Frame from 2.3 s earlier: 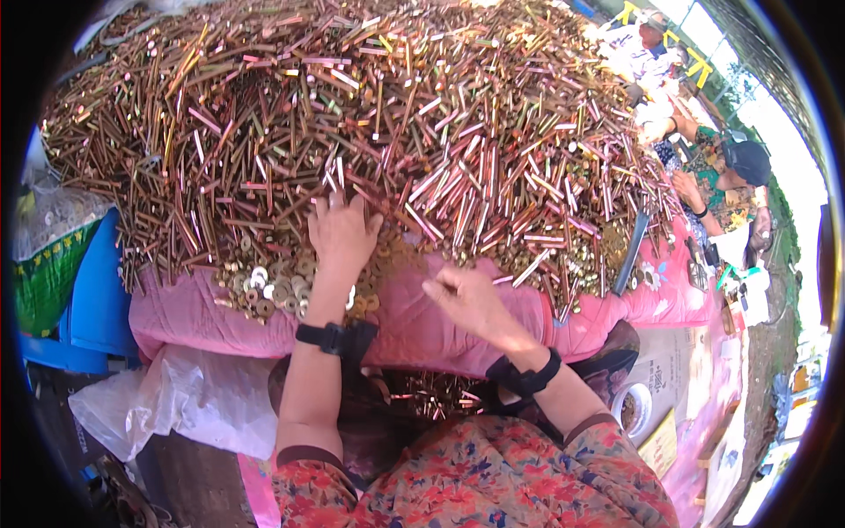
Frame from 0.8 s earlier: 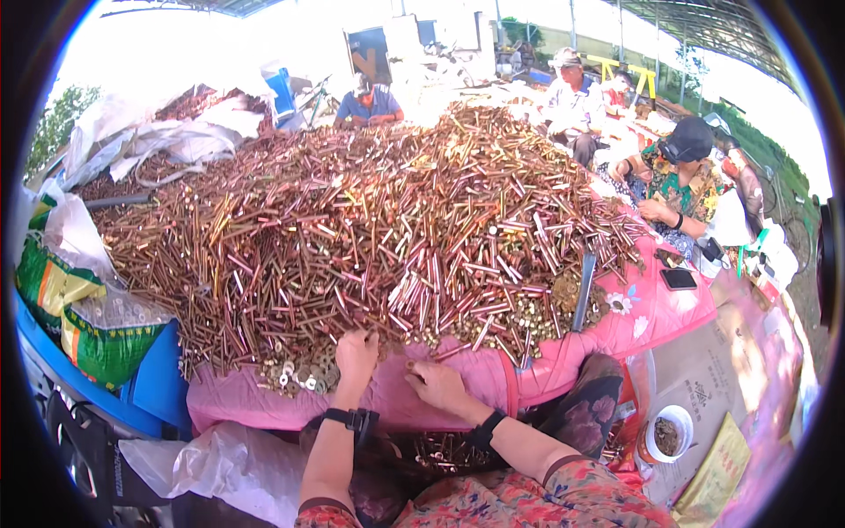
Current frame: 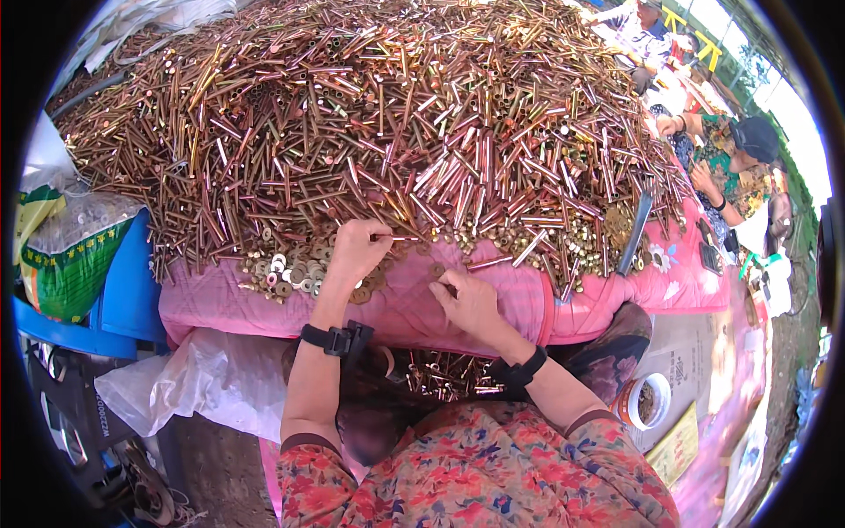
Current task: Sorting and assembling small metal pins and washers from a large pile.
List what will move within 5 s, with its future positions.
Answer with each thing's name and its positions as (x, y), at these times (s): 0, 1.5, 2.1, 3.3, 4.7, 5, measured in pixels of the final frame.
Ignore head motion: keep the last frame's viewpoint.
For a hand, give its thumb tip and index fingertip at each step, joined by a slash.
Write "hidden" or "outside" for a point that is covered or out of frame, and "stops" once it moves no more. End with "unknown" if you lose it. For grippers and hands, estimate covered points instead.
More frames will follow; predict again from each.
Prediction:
brass-colored threaded pin: (389, 238) (393, 235) (404, 251) (389, 264) (411, 260) (410, 261)
copper-colored metal sleeve: hidden (395, 279) hidden (431, 256) stops
left hand: (387, 241)/(390, 230) (381, 241)/(388, 238) (403, 248)/(408, 247) (386, 249)/(393, 245) (416, 250)/(414, 253) (415, 250)/(412, 253)
right hand: (436, 285)/(444, 284) (431, 241)/(436, 237) (422, 253)/(426, 246) (457, 261)/(455, 251) (456, 246)/(454, 237) (455, 248)/(454, 239)

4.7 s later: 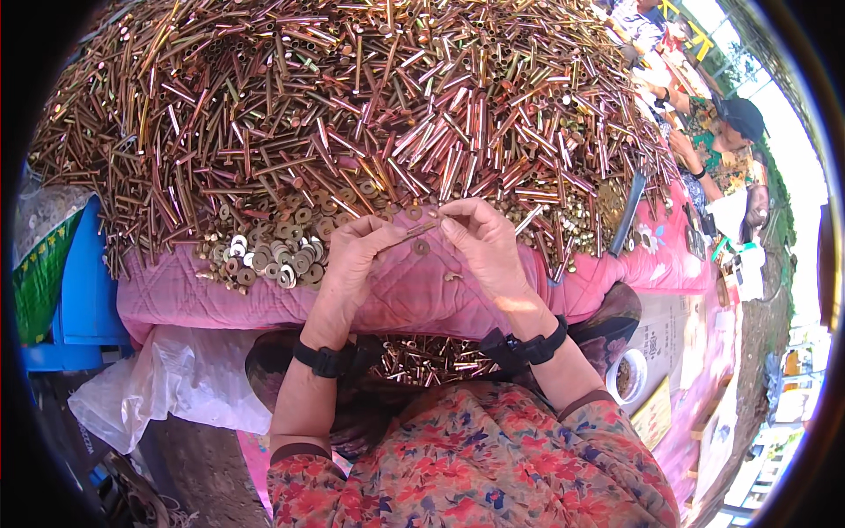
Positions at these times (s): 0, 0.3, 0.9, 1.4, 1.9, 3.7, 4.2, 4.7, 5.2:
brass-colored threaded pin: hidden hidden hidden hidden hidden (386, 199) (410, 215) (383, 206) (365, 209)
flat metal washer: hidden hidden hidden hidden hidden (430, 209) (431, 203) (385, 220) hidden
left hand: (398, 228)/(394, 231) (396, 228)/(393, 231) (402, 240)/(393, 243) (407, 243)/(396, 246) (413, 260)/(410, 262) (371, 218)/(381, 196) (396, 226)/(402, 216) (371, 219)/(374, 215) (349, 213)/(349, 209)
right hand: (445, 224)/(442, 212) (443, 225)/(443, 215) (438, 238)/(437, 236) (437, 236)/(442, 251) (443, 240)/(451, 251) (433, 209)/(444, 208) (434, 209)/(443, 211) (402, 195)/(410, 195) (446, 215)/(442, 200)

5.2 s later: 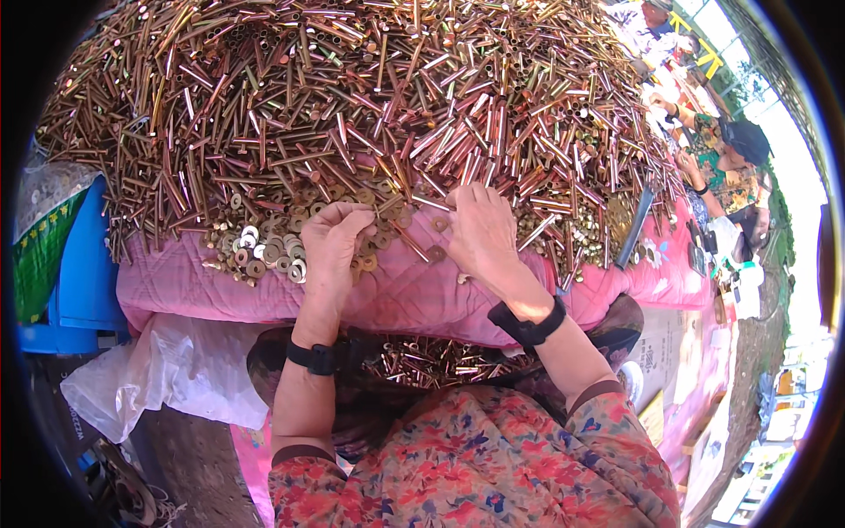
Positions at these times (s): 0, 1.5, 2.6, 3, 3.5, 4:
brass-colored threaded pin: (384, 207) (396, 208) (414, 237) (419, 247) (424, 255) (410, 255)
copper-colored metal sleeve: (412, 243) (415, 246) (427, 232) (440, 241) (441, 251) (434, 256)
left hand: (367, 209)/(367, 206) (383, 214)/(381, 212) (406, 232)/(405, 231) (419, 243)/(414, 244) (420, 253)/(419, 253) (401, 252)/(399, 255)
right hand: (463, 219)/(460, 204) (420, 263)/(429, 253) (463, 231)/(465, 218) (458, 238)/(456, 225) (450, 245)/(457, 253) (445, 253)/(458, 252)

